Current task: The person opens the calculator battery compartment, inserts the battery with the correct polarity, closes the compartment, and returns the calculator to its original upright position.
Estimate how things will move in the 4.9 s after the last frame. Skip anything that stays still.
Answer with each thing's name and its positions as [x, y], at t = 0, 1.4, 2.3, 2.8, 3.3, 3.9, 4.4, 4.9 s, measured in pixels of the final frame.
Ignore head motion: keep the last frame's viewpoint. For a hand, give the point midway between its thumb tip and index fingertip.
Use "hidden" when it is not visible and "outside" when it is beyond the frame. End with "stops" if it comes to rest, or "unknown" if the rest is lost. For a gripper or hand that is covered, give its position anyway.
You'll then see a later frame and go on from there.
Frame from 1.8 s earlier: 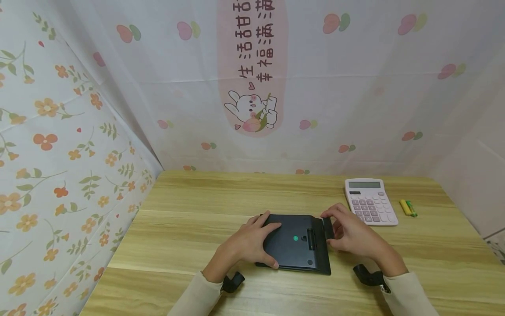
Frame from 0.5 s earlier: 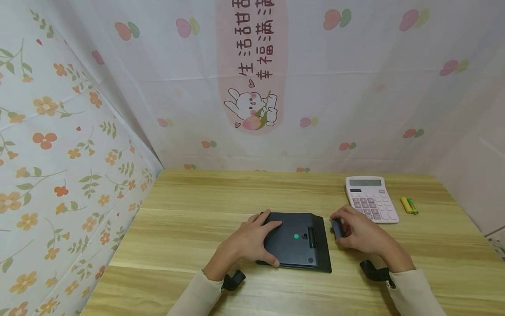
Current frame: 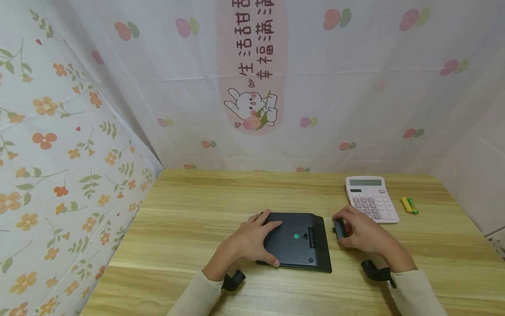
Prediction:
right hand: [338, 233] [341, 234] [342, 234] [341, 233] [342, 233] [341, 232] [348, 228] [365, 222]

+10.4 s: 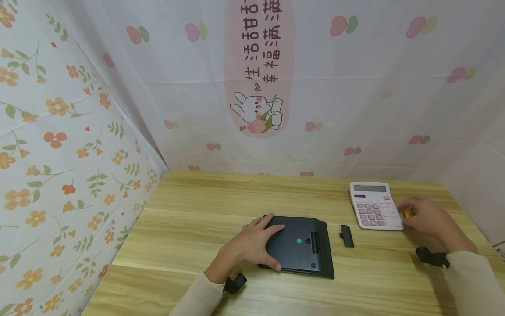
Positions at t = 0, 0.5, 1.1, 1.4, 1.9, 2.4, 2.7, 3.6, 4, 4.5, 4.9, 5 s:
yellow battery: [408, 212] [410, 213] [395, 210] [385, 209] [363, 213] [347, 224] [335, 227] [324, 231] [323, 228] stops
right hand: [408, 217] [410, 216] [394, 212] [382, 212] [362, 216] [347, 226] [336, 232] [327, 235] [324, 231] [325, 227] stops

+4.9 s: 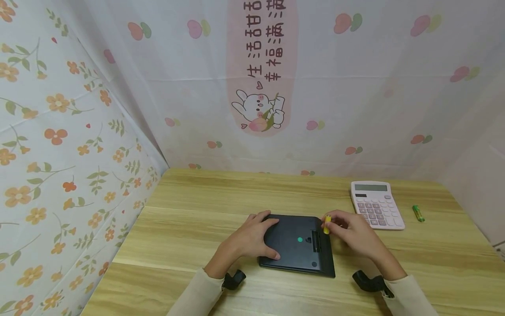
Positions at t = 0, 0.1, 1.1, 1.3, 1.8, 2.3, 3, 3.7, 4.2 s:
yellow battery: [327, 225] [327, 225] [322, 231] [319, 232] [316, 238] stops
right hand: [327, 224] [327, 223] [322, 227] [320, 229] [316, 234] [316, 235] [316, 235] [316, 243] [317, 244]

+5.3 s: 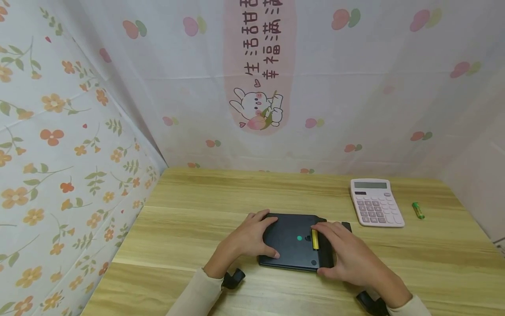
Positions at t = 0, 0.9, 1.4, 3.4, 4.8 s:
right hand: [316, 250] [318, 254] [318, 257] [345, 236] [344, 235]

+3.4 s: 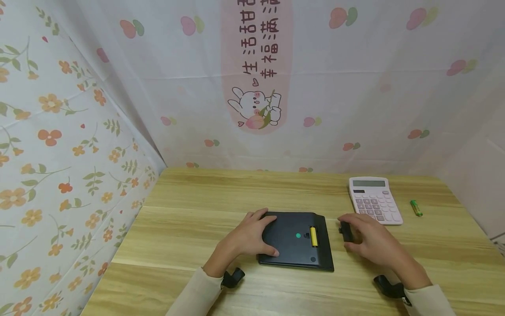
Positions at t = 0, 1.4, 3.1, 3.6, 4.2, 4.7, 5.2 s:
black battery cover: [346, 232] [345, 232] [322, 232] stops
right hand: [344, 234] [343, 233] [320, 233] [316, 234] stops

